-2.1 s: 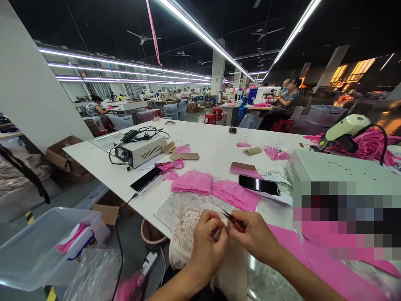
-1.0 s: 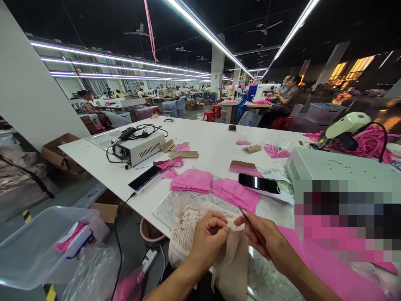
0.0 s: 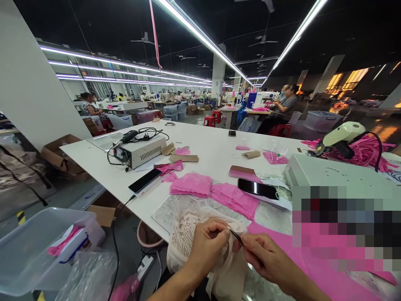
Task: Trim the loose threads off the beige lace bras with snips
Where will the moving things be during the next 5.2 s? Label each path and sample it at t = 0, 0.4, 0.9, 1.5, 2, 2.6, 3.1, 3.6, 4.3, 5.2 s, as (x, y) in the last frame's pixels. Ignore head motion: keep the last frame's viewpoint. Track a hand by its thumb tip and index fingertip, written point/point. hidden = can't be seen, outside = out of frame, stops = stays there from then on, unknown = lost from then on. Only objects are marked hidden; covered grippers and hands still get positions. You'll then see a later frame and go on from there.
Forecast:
thread snips with red handles: (238, 238) (240, 239) (236, 236) (236, 237) (236, 236) (236, 237) (245, 238) (242, 225) (239, 232) (251, 253)
left hand: (229, 231)/(233, 238) (232, 232)/(235, 239) (232, 232)/(234, 238) (231, 234)/(237, 241) (230, 237)/(237, 241) (230, 236)/(238, 243) (231, 238)/(236, 244) (229, 239)/(233, 245) (228, 239)/(231, 250) (229, 246)/(234, 248)
right hand: (242, 234)/(241, 259) (242, 231)/(242, 258) (239, 235)/(253, 258) (238, 239)/(242, 261) (237, 240)/(245, 263) (238, 240)/(249, 262) (237, 237)/(244, 250) (235, 235)/(238, 240) (232, 238)/(238, 246) (239, 249)/(235, 249)

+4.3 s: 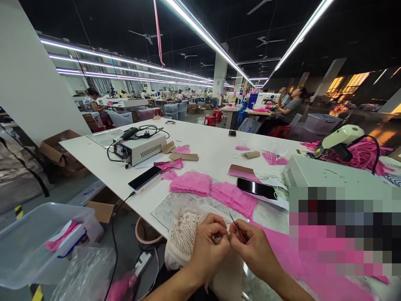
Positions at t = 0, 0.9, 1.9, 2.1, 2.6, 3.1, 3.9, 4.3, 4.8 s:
beige lace bra: (195, 234) (197, 230) (208, 233) (207, 234) (206, 237) (205, 234) (206, 231) stops
thread snips with red handles: (237, 229) (248, 250) (245, 248) (241, 251) (238, 270) (238, 251) (243, 253) (236, 250) (239, 248)
left hand: (226, 236)/(230, 247) (227, 243)/(233, 245) (221, 258)/(221, 265) (222, 250)/(219, 265) (226, 255)/(227, 267) (224, 261)/(226, 261) (222, 248)/(221, 248) (219, 252)/(224, 251) (221, 244)/(217, 243)
right hand: (231, 235)/(236, 243) (237, 246)/(233, 246) (232, 247)/(234, 258) (228, 252)/(227, 261) (228, 265)/(225, 268) (227, 250)/(230, 265) (227, 251)/(225, 254) (226, 253)/(234, 264) (226, 246)/(225, 249)

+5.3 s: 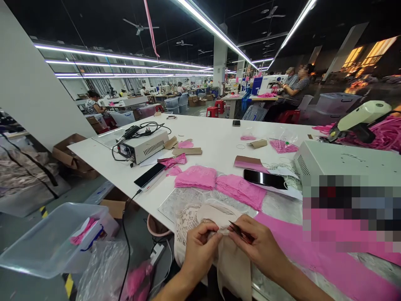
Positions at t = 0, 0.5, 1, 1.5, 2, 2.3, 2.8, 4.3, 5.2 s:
beige lace bra: (211, 224) (207, 254) (188, 251) (191, 273) (186, 286) (190, 295) (206, 289) (208, 284) (209, 280)
thread snips with red handles: (240, 232) (224, 220) (212, 207) (214, 235) (213, 247) (210, 262) (234, 243) (226, 259) (226, 257)
left hand: (224, 234)/(221, 233) (220, 228)/(220, 231) (198, 223)/(198, 220) (201, 249)/(200, 247) (193, 257)/(196, 259) (200, 261)/(207, 263) (206, 259)/(205, 262) (212, 255)/(212, 256) (212, 250)/(212, 253)
right hand: (230, 232)/(233, 242) (214, 225)/(206, 215) (202, 216)/(210, 222) (201, 246)/(208, 251) (201, 252)/(203, 256) (207, 264)/(201, 263) (221, 243)/(224, 249) (224, 265)/(218, 262) (223, 265)/(217, 257)

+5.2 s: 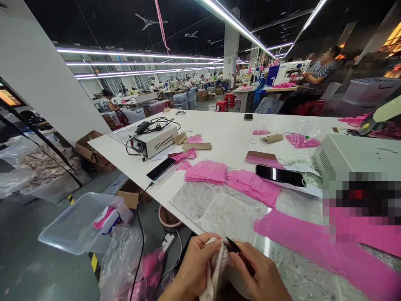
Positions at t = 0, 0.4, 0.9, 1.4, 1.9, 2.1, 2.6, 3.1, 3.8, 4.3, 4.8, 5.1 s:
beige lace bra: (219, 269) (219, 269) (226, 268) (224, 272) (221, 275) (222, 277) (219, 267) (221, 278) (222, 276) (226, 273) (227, 258) (220, 265)
thread snips with red handles: (236, 249) (236, 249) (243, 234) (238, 243) (233, 244) (230, 244) (233, 238) (230, 246) (234, 238) (235, 234) (249, 219) (226, 246)
left hand: (223, 241)/(222, 244) (224, 241)/(224, 243) (228, 247)/(228, 249) (228, 249)/(222, 244) (215, 248)/(226, 249) (215, 251)/(226, 257) (210, 241)/(215, 248) (214, 251)/(221, 249) (216, 244)/(224, 248) (219, 245)/(225, 248) (216, 236)/(218, 238) (219, 233)/(219, 235)
right hand: (234, 256)/(227, 249) (233, 254)/(227, 248) (240, 239)/(233, 238) (226, 247)/(235, 260) (222, 248)/(232, 262) (220, 250)/(230, 263) (221, 243)/(225, 253) (219, 248)/(227, 264) (221, 244)/(224, 252) (223, 240)/(227, 250) (242, 225)/(234, 223) (228, 240)/(222, 260)

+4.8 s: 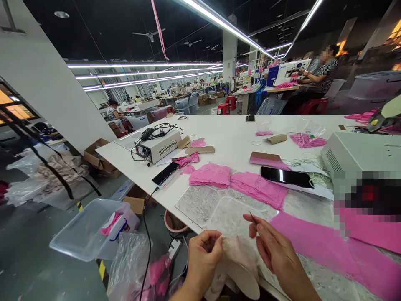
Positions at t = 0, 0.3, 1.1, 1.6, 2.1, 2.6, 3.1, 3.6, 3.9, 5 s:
beige lace bra: (234, 263) (228, 269) (229, 270) (228, 268) (229, 268) (235, 268) (235, 271) (232, 273) (230, 277) (232, 273)
thread snips with red handles: (254, 222) (233, 249) (240, 259) (239, 258) (238, 256) (251, 237) (242, 240) (241, 241) (239, 249) (244, 240)
left hand: (223, 240)/(225, 242) (225, 237)/(225, 239) (226, 240)/(225, 241) (227, 242)/(226, 241) (227, 244)/(227, 242) (227, 243)/(227, 241) (225, 248)/(228, 248) (223, 252)/(229, 252) (220, 251)/(227, 250) (222, 247)/(228, 253)
right hand: (248, 228)/(240, 226) (234, 243)/(229, 264) (237, 242)/(235, 269) (236, 244)/(229, 259) (233, 244)/(230, 257) (240, 246)/(238, 240) (232, 245)/(235, 253) (230, 248)/(231, 253) (226, 249)/(232, 262) (231, 247)/(235, 254)

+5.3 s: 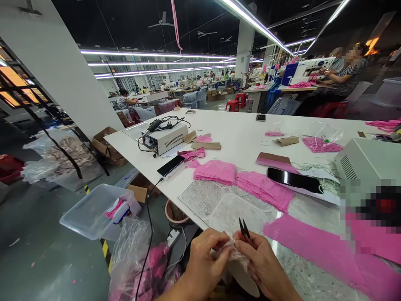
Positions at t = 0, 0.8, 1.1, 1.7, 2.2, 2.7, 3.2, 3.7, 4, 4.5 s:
beige lace bra: (237, 268) (236, 267) (237, 268) (240, 274) (237, 263) (234, 262) (170, 203) (214, 206) (220, 205) (219, 207)
thread snips with red handles: (246, 233) (247, 244) (249, 247) (242, 241) (250, 232) (258, 237) (250, 214) (311, 236) (289, 233) (283, 231)
left hand: (228, 247)/(231, 247) (227, 244)/(231, 244) (226, 247)/(234, 254) (232, 268)/(240, 264) (224, 244)/(230, 246) (226, 240)/(222, 245) (147, 172)/(145, 174) (253, 219)/(253, 225) (266, 236)/(265, 243) (263, 231)/(269, 236)
right hand: (233, 238)/(235, 246) (233, 244)/(237, 253) (235, 247)/(238, 262) (234, 250)/(245, 259) (235, 234)/(241, 246) (238, 237)/(242, 253) (231, 215)/(226, 212) (281, 227)/(275, 222) (269, 228)/(265, 229) (265, 225)/(263, 230)

